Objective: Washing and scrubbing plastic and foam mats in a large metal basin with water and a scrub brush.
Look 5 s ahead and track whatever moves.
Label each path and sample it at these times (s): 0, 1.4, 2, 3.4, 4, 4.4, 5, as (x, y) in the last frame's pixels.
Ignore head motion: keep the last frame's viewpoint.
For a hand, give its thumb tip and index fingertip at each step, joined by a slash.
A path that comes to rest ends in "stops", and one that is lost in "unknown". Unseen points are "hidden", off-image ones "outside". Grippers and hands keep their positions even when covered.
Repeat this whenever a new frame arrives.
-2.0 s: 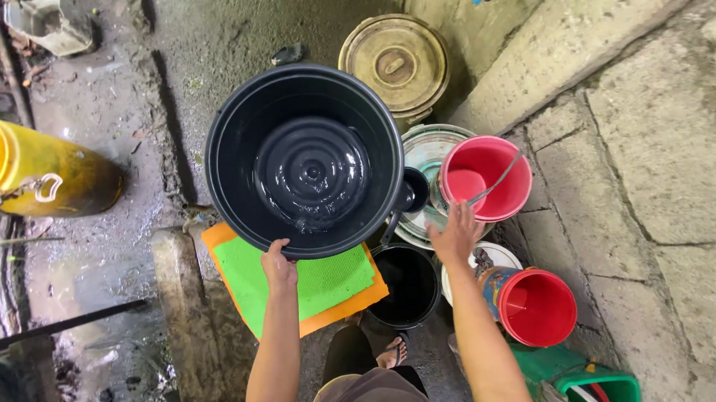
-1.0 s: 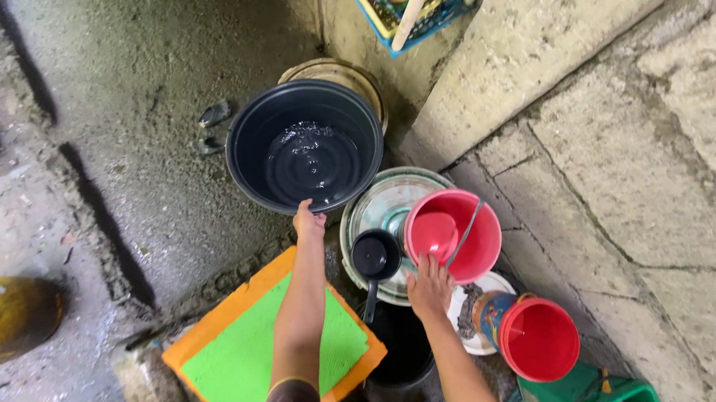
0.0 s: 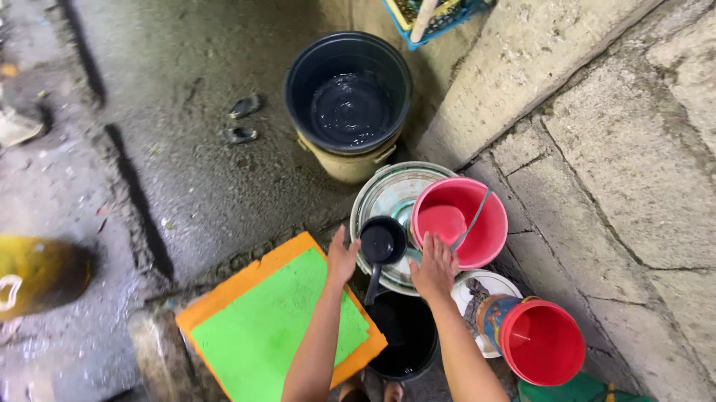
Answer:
green foam mat: (275, 333) (275, 333) (275, 333) (298, 292) (253, 342) outside outside
left hand: (358, 240)/(341, 226) outside outside (277, 341)/(258, 338) (237, 369)/(239, 360) outside outside
right hand: (409, 260)/(429, 231) outside outside (331, 333)/(340, 337) (309, 368)/(309, 359) (291, 391)/(273, 384) outside

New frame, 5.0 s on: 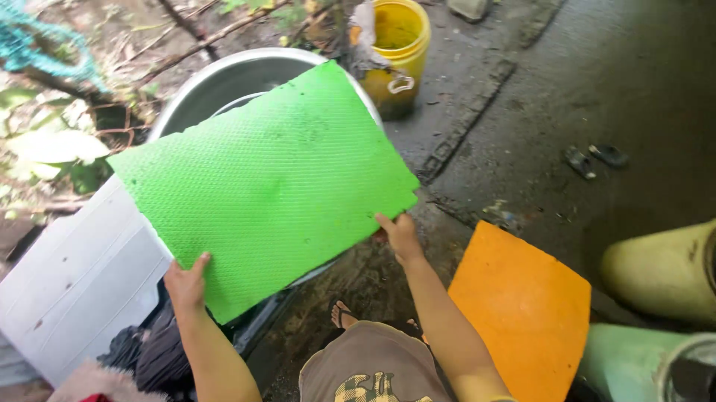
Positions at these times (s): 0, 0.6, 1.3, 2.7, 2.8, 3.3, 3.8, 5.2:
green foam mat: (266, 188) (134, 246) (149, 239) (140, 242) (156, 239) (206, 218) (226, 209) (260, 200)
red scrub brush: (299, 164) (288, 189) hidden (166, 248) (142, 275) (133, 265) (142, 228) (209, 180)
left hand: (206, 255)/(193, 250) (100, 306)/(84, 299) (114, 297)/(101, 292) (114, 304)/(88, 308) (131, 303)/(102, 307) (176, 287)/(165, 278) (190, 282)/(179, 272) (209, 264)/(201, 254)
right hand: (378, 214)/(375, 215) (300, 206)/(303, 192) (312, 207)/(304, 194) (187, 261)/(192, 232) (163, 287)/(176, 257) (150, 268)/(154, 243) (159, 242)/(158, 219) (212, 195)/(225, 178)

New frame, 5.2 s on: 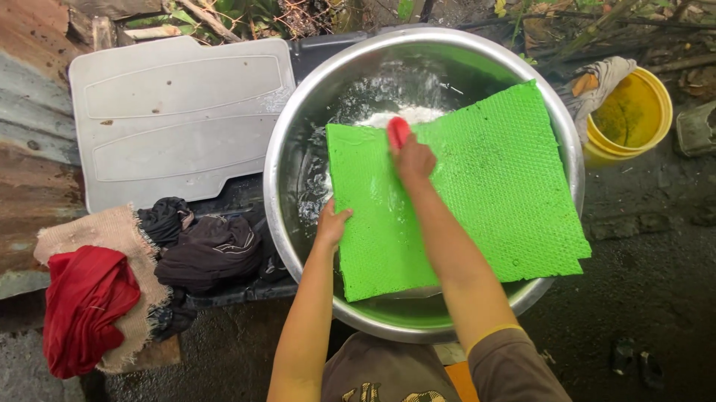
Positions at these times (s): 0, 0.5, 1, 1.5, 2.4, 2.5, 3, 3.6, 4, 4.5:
green foam mat: (453, 195) (393, 174) (384, 167) (372, 168) (396, 156) (394, 149) (382, 144) (346, 151) (336, 154) (337, 159)
red scrub brush: (398, 134) (367, 129) (320, 135) (331, 165) (311, 177) (310, 227) (329, 221) (381, 185) (276, 197) (276, 162)
left hand: (351, 210)/(345, 194) (310, 213)/(302, 198) (310, 213)/(302, 198) (299, 207)/(291, 193) (265, 191)/(280, 180) (261, 190)/(273, 185) (298, 197)/(291, 190) (258, 221)/(236, 207) (270, 245)/(260, 237) (269, 252)/(260, 241)
right hand: (390, 148)/(411, 140) (364, 144)/(384, 124) (319, 153)/(335, 140) (329, 186)/(347, 174) (304, 197)/(322, 187) (307, 246)/(317, 230) (334, 235)/(353, 223) (376, 208)/(393, 193) (281, 216)/(298, 193) (282, 186)/(290, 161)

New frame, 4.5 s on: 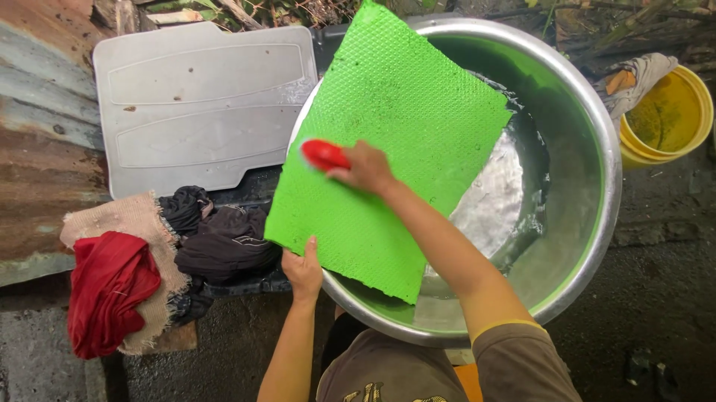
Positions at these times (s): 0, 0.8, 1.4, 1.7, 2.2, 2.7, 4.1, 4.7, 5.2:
green foam mat: (383, 156) (382, 161) (385, 155) (388, 162) (385, 164) (391, 158) (441, 216) (437, 209) (424, 209)
red scrub brush: (324, 155) (403, 150) (455, 152) (376, 175) (332, 102) (319, 71) (329, 179) (393, 107) (415, 98)
left hand: (311, 238)/(304, 227) (317, 236)/(308, 229) (294, 204)/(248, 189) (324, 243)/(293, 251) (328, 252)/(304, 265) (328, 247)/(306, 259) (360, 196)/(344, 191) (360, 195)/(350, 189) (352, 205)/(341, 199)
right hand: (328, 178)/(337, 156) (399, 166)/(418, 163) (446, 168)/(467, 163) (373, 194)/(385, 182) (326, 125)/(348, 120) (318, 97)/(338, 95) (341, 191)/(346, 170) (380, 134)/(400, 124) (406, 116)/(424, 103)

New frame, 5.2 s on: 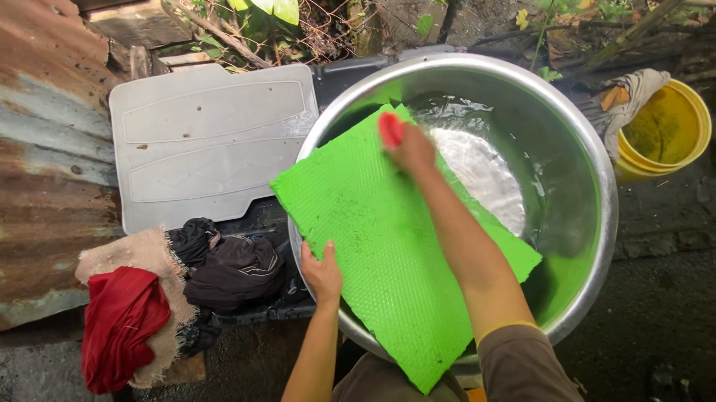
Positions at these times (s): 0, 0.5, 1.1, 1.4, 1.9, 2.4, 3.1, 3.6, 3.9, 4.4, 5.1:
green foam mat: (403, 243) (379, 232) (366, 220) (356, 214) (347, 207) (343, 194) (519, 200) (438, 189) (413, 227) (415, 225) (435, 224)
red scrub brush: (390, 131) (347, 179) (402, 169) (385, 200) (408, 214) (387, 259) (526, 234) (611, 260) (460, 247) (445, 233) (339, 246)
left hand: (330, 242)/(318, 235) (315, 240)/(301, 231) (306, 241)/(292, 233) (299, 241)/(283, 234) (294, 249)/(278, 240) (288, 250)/(267, 244) (461, 220)/(469, 216) (458, 279)/(471, 268) (450, 313)/(453, 279) (349, 277)/(312, 256) (349, 273)/(331, 259)
right hand: (382, 149)/(400, 136) (346, 199)/(356, 168) (395, 185)/(408, 164) (379, 216)/(395, 193) (406, 230)/(415, 209) (386, 282)/(395, 252) (525, 233)/(525, 228) (621, 259)/(620, 252) (456, 266)/(473, 237) (437, 250)/(454, 227) (355, 253)/(337, 233)

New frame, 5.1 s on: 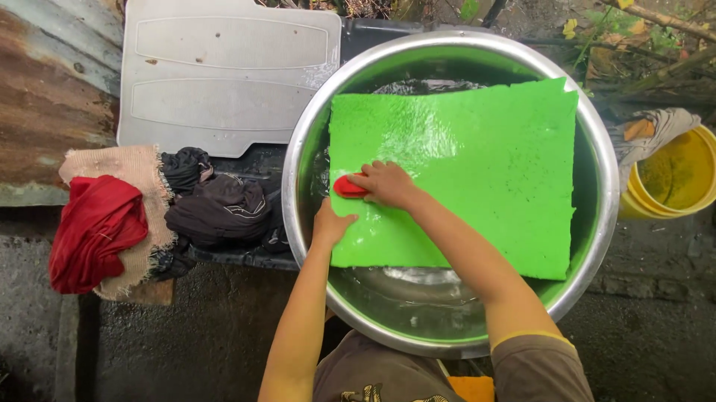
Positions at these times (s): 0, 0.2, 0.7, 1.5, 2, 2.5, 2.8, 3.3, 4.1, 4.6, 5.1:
green foam mat: (453, 181) (453, 184) (471, 209) (482, 185) (419, 162) (377, 166) (338, 142) (337, 148) (349, 151) (352, 146) (368, 161)
red scrub brush: (351, 186) (358, 128) (358, 129) (384, 228) (380, 212) (355, 231) (438, 203) (416, 146) (303, 102) (334, 68) (474, 103)
left hand: (356, 216)/(339, 200) (353, 223)/(334, 206) (356, 224)/(341, 206) (365, 202)/(362, 199) (338, 210)/(333, 206) (295, 200)/(290, 199) (266, 199)/(262, 196) (261, 209)/(257, 203) (277, 206)/(270, 204) (282, 203)/(275, 206) (292, 197)/(288, 200)
right hand: (365, 196)/(351, 172) (363, 146)/(359, 116) (359, 142)/(366, 123) (384, 250)/(393, 226) (373, 231)/(395, 207) (350, 249)/(372, 217) (428, 219)/(449, 196) (403, 163)/(426, 142) (305, 130)/(308, 95) (341, 86)/(346, 57) (459, 113)/(492, 100)

